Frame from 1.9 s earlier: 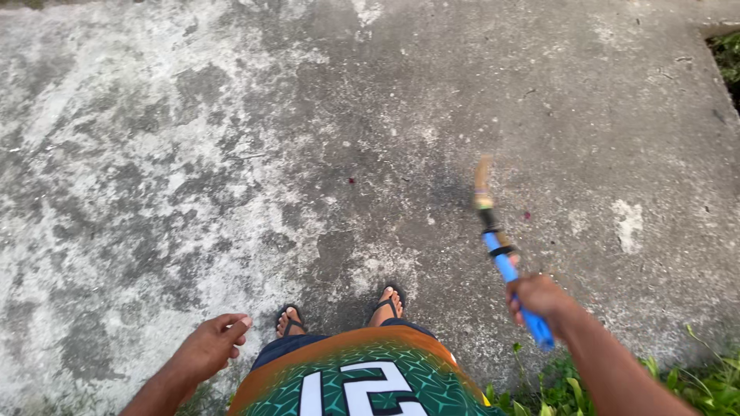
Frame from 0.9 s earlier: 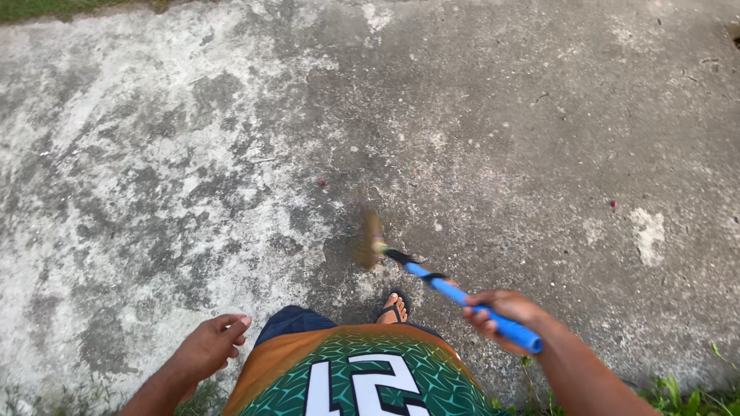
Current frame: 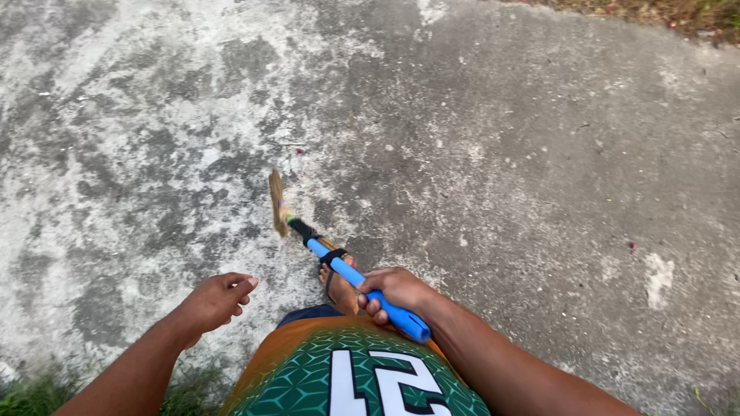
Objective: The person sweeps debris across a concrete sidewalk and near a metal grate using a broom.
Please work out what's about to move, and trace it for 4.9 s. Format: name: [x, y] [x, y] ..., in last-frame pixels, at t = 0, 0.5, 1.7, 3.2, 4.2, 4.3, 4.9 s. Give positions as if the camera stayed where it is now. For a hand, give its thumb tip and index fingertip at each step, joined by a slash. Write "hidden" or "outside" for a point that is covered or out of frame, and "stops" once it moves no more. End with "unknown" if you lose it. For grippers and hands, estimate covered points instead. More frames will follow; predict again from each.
broom with blue handle: [326, 252] [439, 203] [385, 123] [605, 93] outside outside outside
left hand: [252, 280]/[247, 287] [214, 300]/[214, 311] [216, 241]/[217, 259] [395, 31]/[383, 50] outside outside outside
right hand: [363, 286]/[356, 286] [439, 235]/[437, 244] [399, 154]/[397, 159] [582, 120]/[577, 130] outside outside outside

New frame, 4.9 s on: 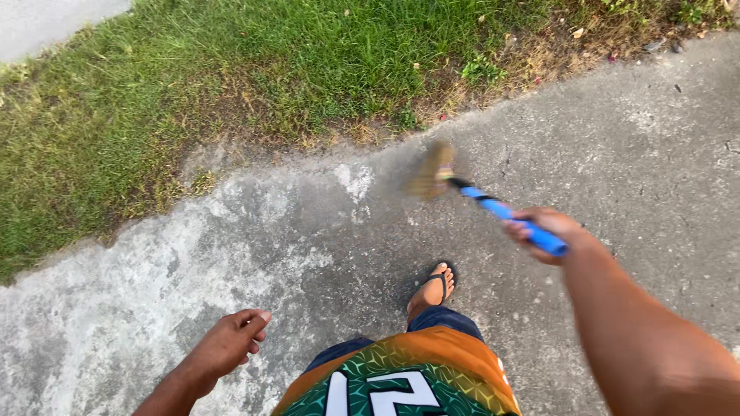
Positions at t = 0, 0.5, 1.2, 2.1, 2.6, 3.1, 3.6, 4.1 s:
broom with blue handle: [480, 199] [546, 152] [473, 92] [541, 73] [692, 83] outside outside outside
left hand: [267, 314]/[261, 324] [348, 241]/[341, 250] [331, 150]/[325, 164] [355, 77]/[348, 95] [427, 42]/[413, 61] outside/[528, 16] outside/[571, 5] outside
right hand: [517, 215]/[507, 220] [558, 190]/[554, 191] [492, 119]/[490, 124] [530, 98]/[525, 102] [703, 99]/[697, 107] outside outside outside

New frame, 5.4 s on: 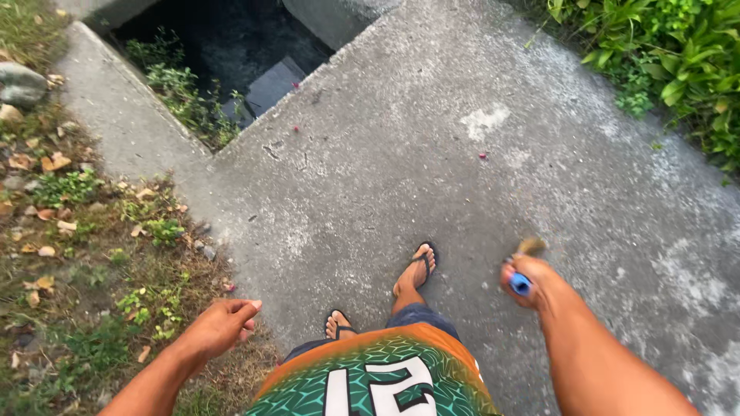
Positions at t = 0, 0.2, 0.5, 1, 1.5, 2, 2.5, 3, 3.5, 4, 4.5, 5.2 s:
broom with blue handle: [524, 266] [447, 174] [544, 169] [523, 131] [611, 112] [486, 46] [571, 5] outside outside outside outside outside
left hand: [258, 305]/[257, 312] [295, 265]/[291, 276] [345, 205]/[334, 217] [381, 172]/[368, 188] [381, 125]/[372, 142] [371, 33]/[361, 57] [364, 8]/[356, 32] outside outside [463, 22]/[460, 45] [571, 77]/[569, 92] [544, 25]/[542, 47]
right hand: [507, 263]/[508, 261] [447, 195]/[449, 198] [552, 227]/[549, 216] [512, 153]/[512, 149] [604, 148]/[601, 150] [477, 71]/[479, 72] [562, 29]/[559, 31] outside outside outside outside outside

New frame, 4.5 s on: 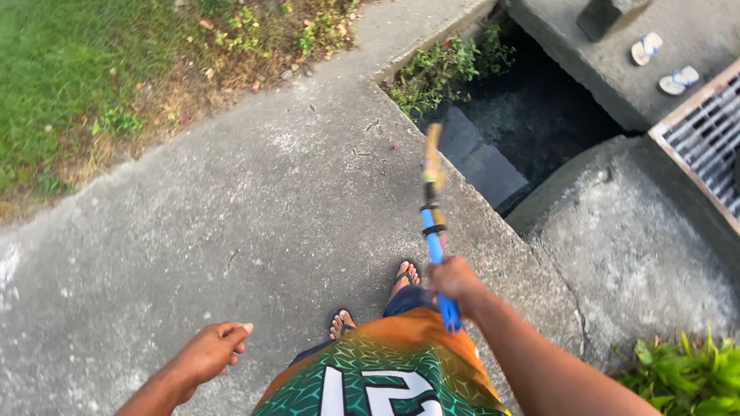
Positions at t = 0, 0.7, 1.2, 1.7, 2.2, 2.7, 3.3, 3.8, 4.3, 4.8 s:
broom with blue handle: [434, 225] [503, 160] [369, 197] [473, 122] [484, 123] [347, 169] [434, 119] [410, 179] [425, 122] [158, 229]
left hand: [248, 329]/[250, 339] [291, 286]/[288, 298] [323, 262]/[319, 277] [316, 314]/[316, 327] [301, 272]/[297, 289] [319, 287]/[320, 303] [315, 330]/[316, 342] [233, 308]/[242, 316] [141, 390]/[161, 392] outside
right hand: [427, 269]/[429, 274] [512, 177]/[513, 181] [400, 203]/[403, 208] [477, 146]/[479, 151] [490, 136]/[490, 141] [377, 167]/[379, 174] [434, 141]/[437, 140] [444, 175]/[444, 183] [392, 142]/[398, 144] [230, 218]/[242, 211]

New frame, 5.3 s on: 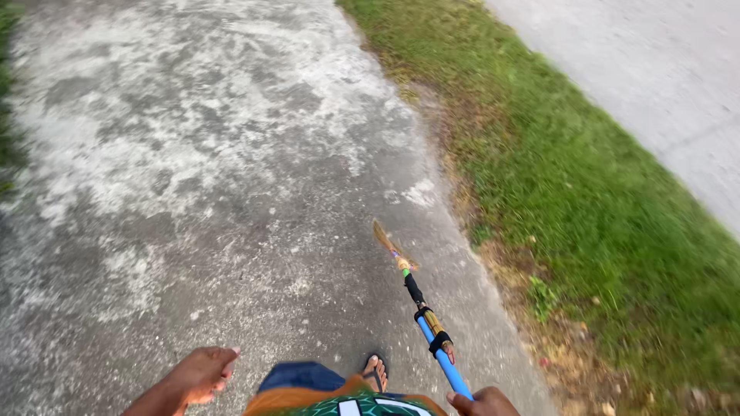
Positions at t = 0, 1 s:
broom with blue handle: [424, 314] [364, 112]
left hand: [237, 350]/[227, 373] [212, 84]/[213, 94]
right hand: [456, 397]/outside [383, 148]/[384, 154]

